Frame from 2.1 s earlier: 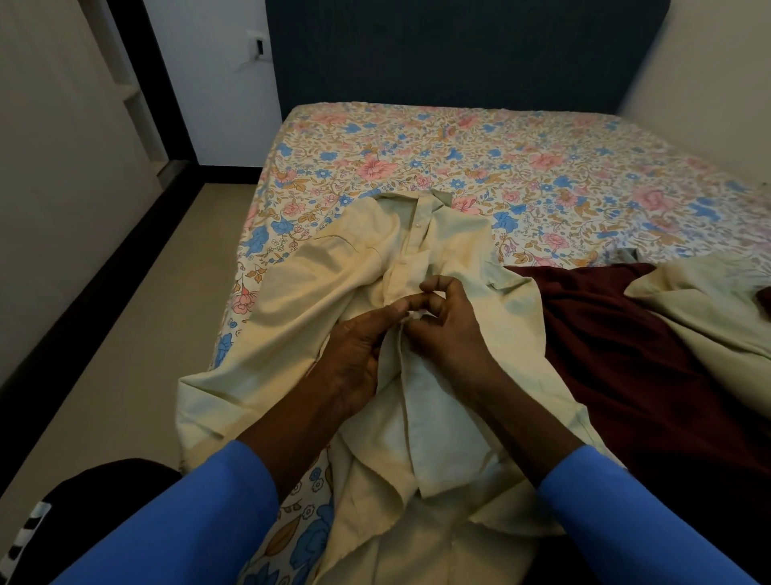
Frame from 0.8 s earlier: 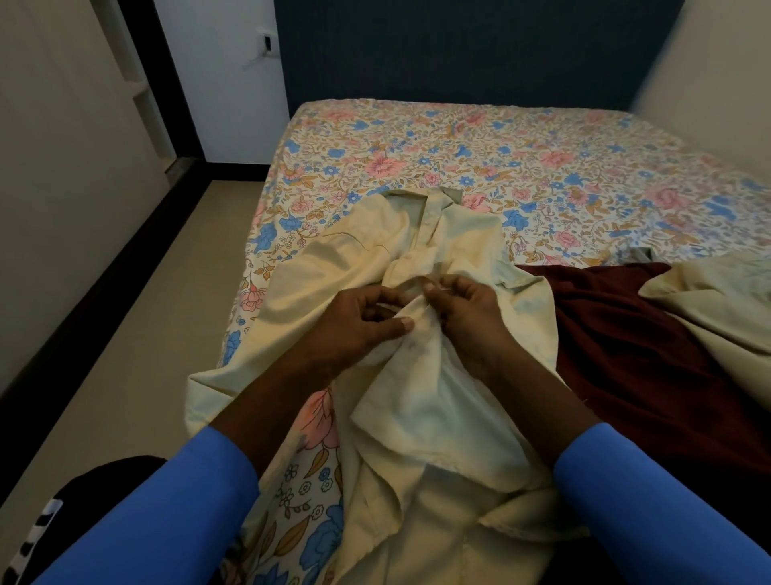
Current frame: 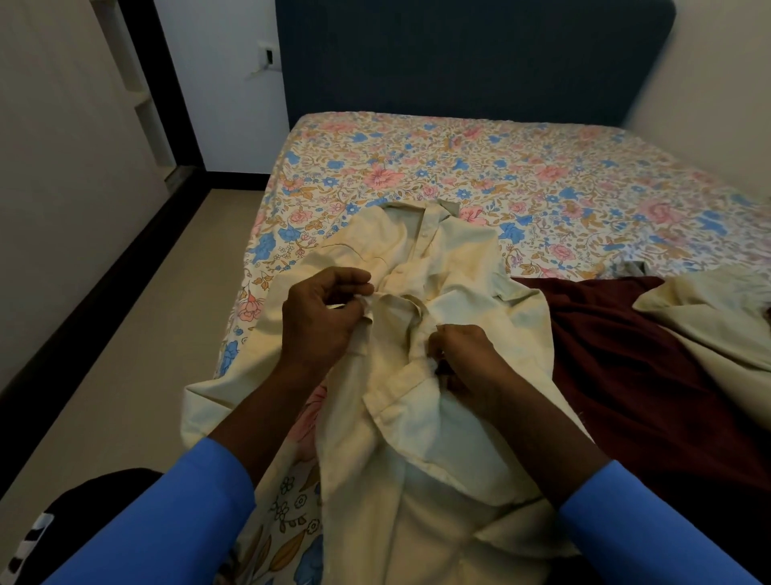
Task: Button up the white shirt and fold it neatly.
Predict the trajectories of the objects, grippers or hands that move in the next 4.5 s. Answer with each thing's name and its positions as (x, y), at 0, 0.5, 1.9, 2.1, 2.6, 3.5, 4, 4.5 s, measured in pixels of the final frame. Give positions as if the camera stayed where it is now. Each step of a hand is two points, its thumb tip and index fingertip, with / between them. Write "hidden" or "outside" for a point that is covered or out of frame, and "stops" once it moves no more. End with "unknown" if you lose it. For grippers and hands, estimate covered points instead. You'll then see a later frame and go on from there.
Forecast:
off-white button-up shirt: (410, 380) (410, 380) (411, 387) (409, 390) (411, 395) (412, 383) (402, 343) (389, 321)
left hand: (364, 303)/(366, 279) (389, 311)/(389, 299) (406, 334)/(398, 316) (403, 334)/(387, 320) (405, 329)/(398, 322) (387, 326)/(384, 305) (311, 276)/(306, 275) (344, 278)/(326, 275)
right hand: (433, 364)/(430, 364) (425, 343)/(409, 327) (410, 330)/(428, 294) (402, 330)/(418, 290) (406, 329)/(421, 297) (426, 329)/(424, 328) (357, 285)/(357, 269) (326, 248)/(349, 221)

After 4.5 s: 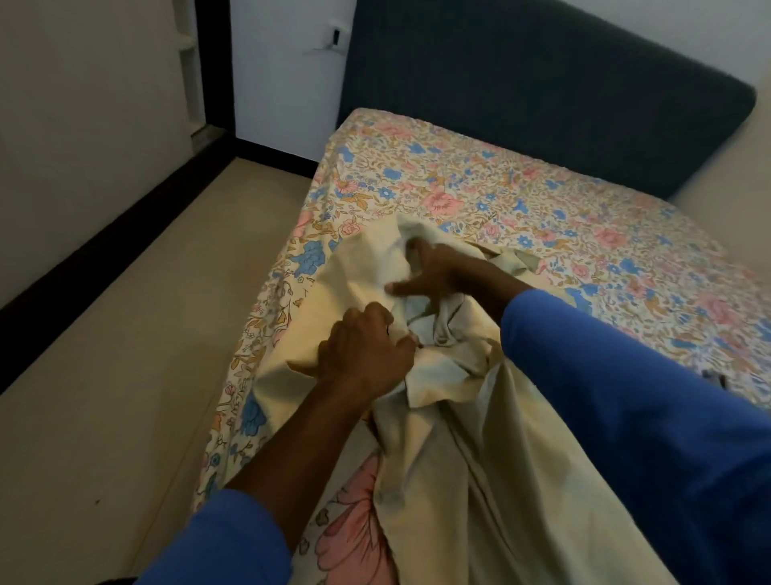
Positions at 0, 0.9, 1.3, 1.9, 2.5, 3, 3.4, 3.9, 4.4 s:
off-white button-up shirt: (452, 392) (450, 387) (551, 366) (542, 477) (580, 427) hidden hidden (611, 498) (540, 502)
left hand: (416, 334)/(390, 320) (428, 300)/(425, 315) (459, 266)/(455, 296) (510, 346)/(472, 364) (548, 262)/(512, 222) unknown
right hand: (391, 283)/(417, 253) (420, 257)/(428, 267) (704, 170)/(693, 186) (532, 400)/(522, 374) (699, 248)/(713, 242) unknown

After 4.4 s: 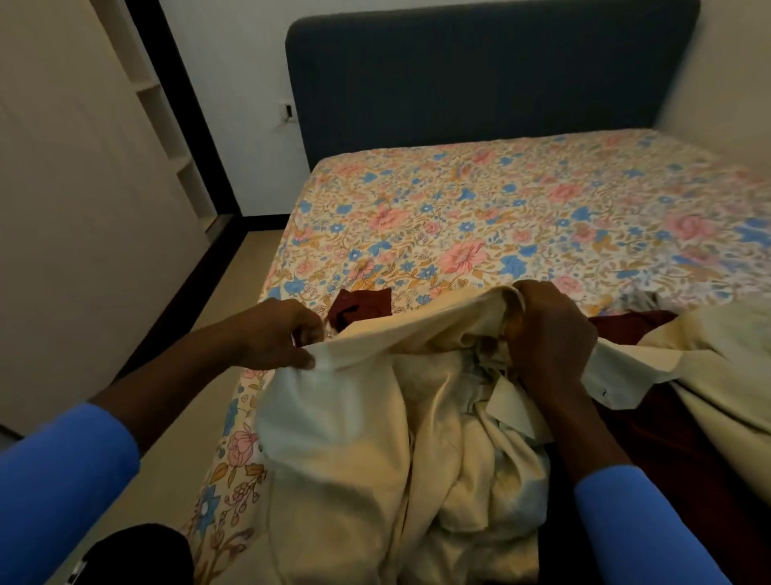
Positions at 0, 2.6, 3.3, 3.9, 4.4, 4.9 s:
off-white button-up shirt: (410, 434) (474, 51) (417, 330) (425, 288) (414, 289) (408, 289)
left hand: (305, 351)/(309, 343) (243, 103)/(238, 111) (254, 398)/(266, 397) (293, 280)/(297, 279) (275, 333)/(256, 330) (333, 329)/(323, 310)
right hand: (524, 298)/(525, 295) outside/(752, 64) (692, 404)/(722, 398) (545, 193)/(581, 173) (447, 350)/(472, 324) (497, 318)/(515, 316)

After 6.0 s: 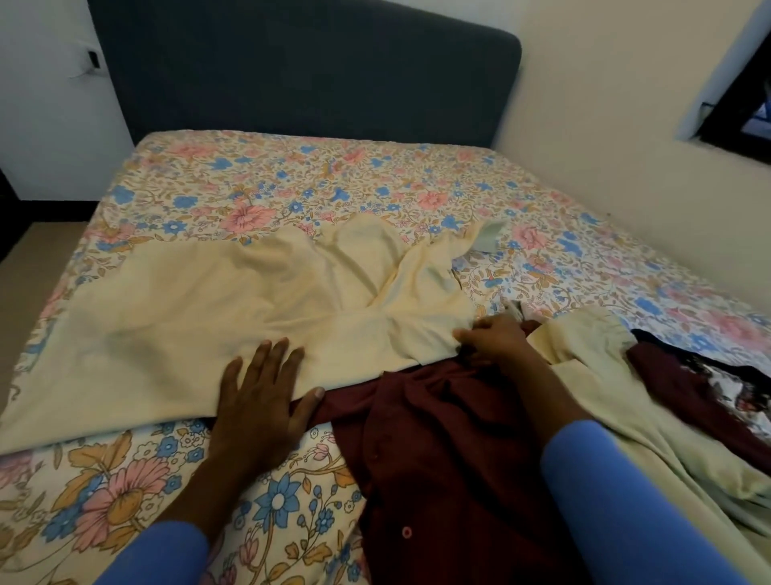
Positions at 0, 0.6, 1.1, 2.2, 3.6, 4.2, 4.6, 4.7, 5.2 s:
off-white button-up shirt: (271, 320) (305, 308) (322, 305) (301, 319) (322, 324) (275, 293) (262, 300) (270, 302) (295, 310)
left hand: (317, 388)/(299, 350) (355, 376)/(337, 342) (407, 290)/(381, 278) (315, 347)/(306, 348) (389, 277)/(361, 283) (338, 307)/(339, 305) (358, 291)/(345, 295) (353, 273)/(343, 284) (322, 264)/(311, 271)
right hand: (461, 322)/(471, 329) (484, 315)/(491, 314) (459, 314)/(467, 288) (454, 330)/(473, 289) (433, 341)/(435, 307) (380, 327)/(416, 309) (380, 272)/(404, 258) (373, 278)/(390, 254) (376, 299)/(393, 284)

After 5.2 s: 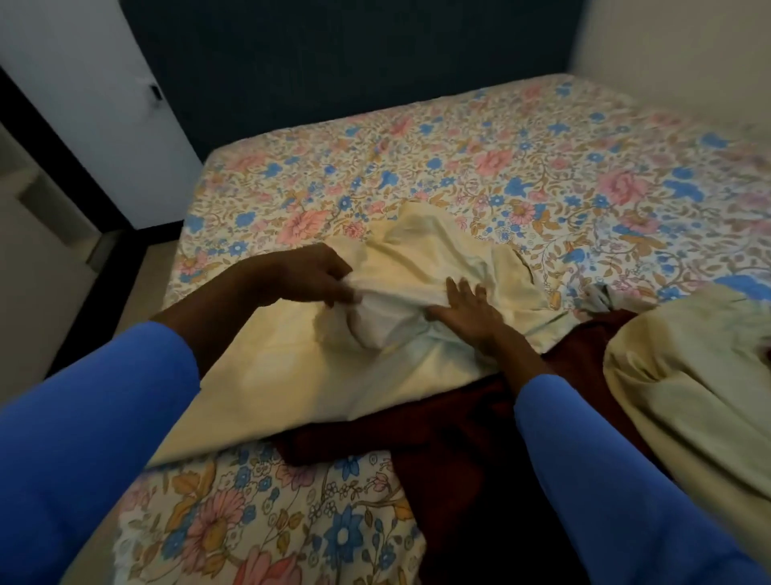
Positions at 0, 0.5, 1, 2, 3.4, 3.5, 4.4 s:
left hand: (358, 290)/(349, 297) (377, 322)/(339, 345) (349, 353)/(350, 373) (282, 331)/(289, 334) (199, 366)/(172, 341) (214, 370)/(194, 346) (283, 364)/(269, 337)
right hand: (427, 305)/(447, 282) (409, 302)/(442, 278) (407, 300)/(440, 283) (429, 294)/(429, 297) (355, 333)/(371, 301) (363, 320)/(379, 292) (385, 316)/(410, 289)

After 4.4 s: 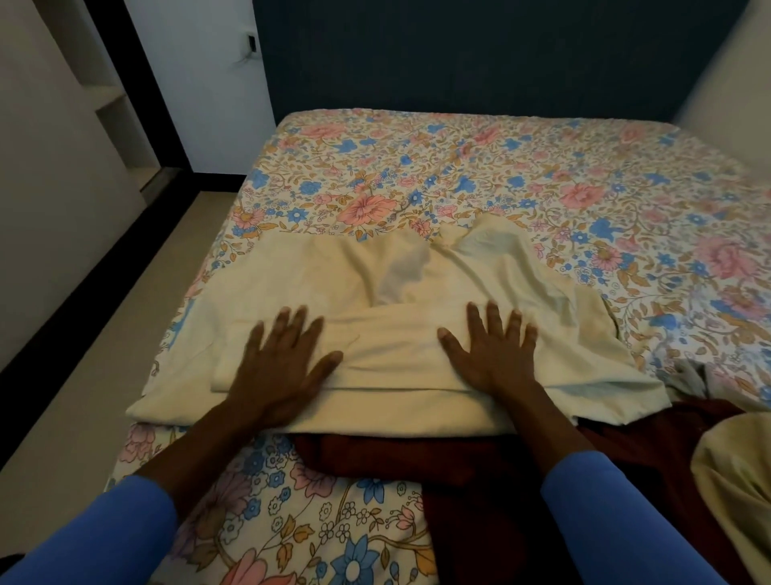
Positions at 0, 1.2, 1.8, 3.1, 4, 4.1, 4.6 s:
off-white button-up shirt: (392, 332) (369, 333) (395, 345) (352, 342) (391, 344) (394, 342) (401, 343)
left hand: (328, 350)/(314, 314) (267, 228)/(273, 217) (267, 311)/(257, 294) (407, 335)/(392, 301) (405, 335)/(393, 301) (405, 333)/(393, 301) (412, 339)/(401, 304)
right hand: (443, 327)/(473, 305) (481, 232)/(478, 226) (476, 320)/(492, 325) (452, 251)/(484, 261) (764, 381)/(763, 394) outside (539, 289)/(547, 279)

